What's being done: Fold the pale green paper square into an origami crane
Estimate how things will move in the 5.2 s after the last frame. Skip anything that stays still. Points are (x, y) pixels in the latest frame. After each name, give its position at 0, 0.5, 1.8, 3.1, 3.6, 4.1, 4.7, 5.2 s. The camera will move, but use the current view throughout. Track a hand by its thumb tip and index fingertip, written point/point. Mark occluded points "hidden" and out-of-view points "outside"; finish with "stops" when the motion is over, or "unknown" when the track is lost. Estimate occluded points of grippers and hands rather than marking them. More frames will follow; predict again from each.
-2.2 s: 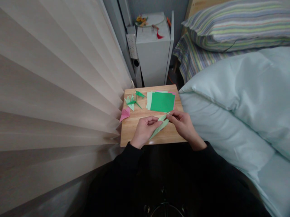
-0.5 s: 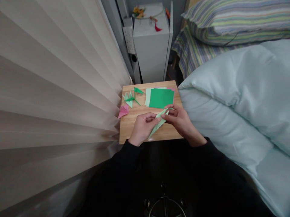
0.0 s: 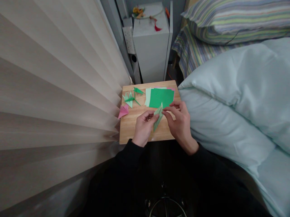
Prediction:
pale green partly folded origami crane: (159, 117) (157, 111) (160, 117) (160, 118) (160, 117) (159, 116) (159, 117) (160, 120)
left hand: (161, 116)/(159, 115) (160, 115)/(152, 112) (158, 119)/(157, 116) (160, 120)/(156, 118) (159, 118)/(155, 117) (160, 118)/(157, 118) stops
right hand: (163, 111)/(162, 112) (159, 115)/(166, 107) (161, 117)/(162, 119) (159, 121)/(162, 123) (160, 119)/(163, 122) (158, 120)/(161, 122) stops

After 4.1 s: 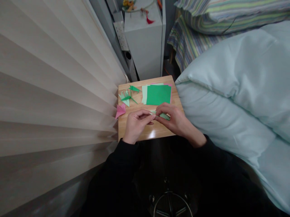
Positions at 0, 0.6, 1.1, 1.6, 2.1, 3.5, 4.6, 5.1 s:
pale green partly folded origami crane: (155, 113) (155, 114) (157, 117) (155, 114) (155, 117) (156, 122) (155, 118) (157, 118)
left hand: (156, 115)/(153, 115) (156, 113)/(153, 114) (158, 113)/(155, 115) (153, 110)/(153, 115) (155, 113)/(153, 115) (155, 114)/(151, 114) (157, 113)/(157, 121) (159, 114)/(159, 120)
right hand: (154, 117)/(157, 119) (155, 116)/(156, 119) (156, 116)/(157, 120) (155, 116)/(156, 119) (155, 116)/(156, 120) (154, 116)/(157, 115) (157, 114)/(159, 114) (158, 112)/(161, 114)

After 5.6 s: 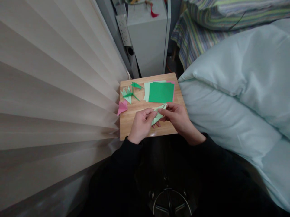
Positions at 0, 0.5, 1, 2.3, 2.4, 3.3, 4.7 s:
pale green partly folded origami crane: (159, 116) (158, 116) (159, 121) (151, 128) (150, 123) (153, 107) (153, 108)
left hand: (161, 110)/(160, 117) (156, 109)/(161, 113) (161, 118)/(162, 117) (156, 119)/(157, 109) (150, 109)/(156, 107) (154, 112)/(149, 104) (155, 109)/(152, 111)
right hand: (157, 110)/(161, 112) (164, 101)/(166, 110) (163, 102)/(160, 105) (158, 126)/(157, 120) (159, 120)/(160, 116) (155, 112)/(158, 110) (154, 113)/(160, 114)

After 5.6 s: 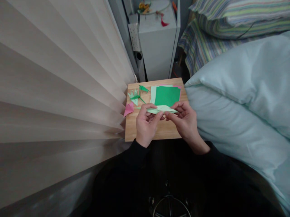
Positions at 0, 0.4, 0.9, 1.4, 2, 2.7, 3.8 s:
pale green partly folded origami crane: (162, 110) (164, 117) (165, 114) (162, 120) (161, 119) (163, 118) (162, 127)
left hand: (165, 112)/(156, 108) (159, 112)/(159, 110) (169, 120)/(165, 117) (166, 125)/(165, 120) (165, 123)/(165, 120) (168, 119)/(165, 111) (162, 113)/(161, 116)
right hand: (165, 111)/(174, 109) (166, 118)/(176, 107) (165, 116)/(179, 107) (165, 122)/(169, 119) (162, 121)/(169, 117) (163, 114)/(169, 112) (160, 116)/(162, 118)

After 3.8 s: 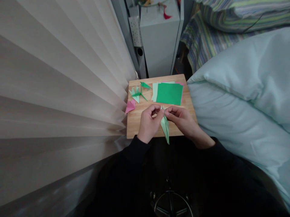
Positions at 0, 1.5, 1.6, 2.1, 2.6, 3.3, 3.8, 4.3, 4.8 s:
left hand: (165, 110)/(164, 113) (165, 109)/(164, 111) (163, 107)/(161, 109) (164, 112)/(166, 110) (165, 111)/(164, 111) (168, 113)/(165, 114) (166, 113)/(164, 114) (166, 110)/(164, 112) (161, 108)/(157, 108)

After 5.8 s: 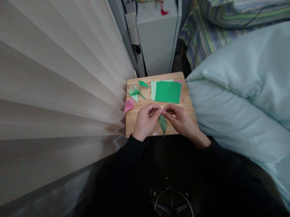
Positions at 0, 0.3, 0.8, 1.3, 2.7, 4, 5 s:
pale green partly folded origami crane: (163, 122) (162, 123) (160, 120) (160, 112) (161, 116) (157, 112) (160, 109)
left hand: (163, 110)/(162, 112) (161, 108)/(161, 112) (160, 105)/(156, 105) (163, 108)/(159, 113) (163, 108)/(158, 114) (165, 109)/(161, 110) (166, 110)/(163, 114)
right hand: (162, 111)/(164, 115) (161, 115)/(163, 118) (160, 117)/(161, 118) (162, 113)/(163, 115) (162, 114)/(161, 117) (163, 112)/(165, 115) (165, 109)/(169, 102)

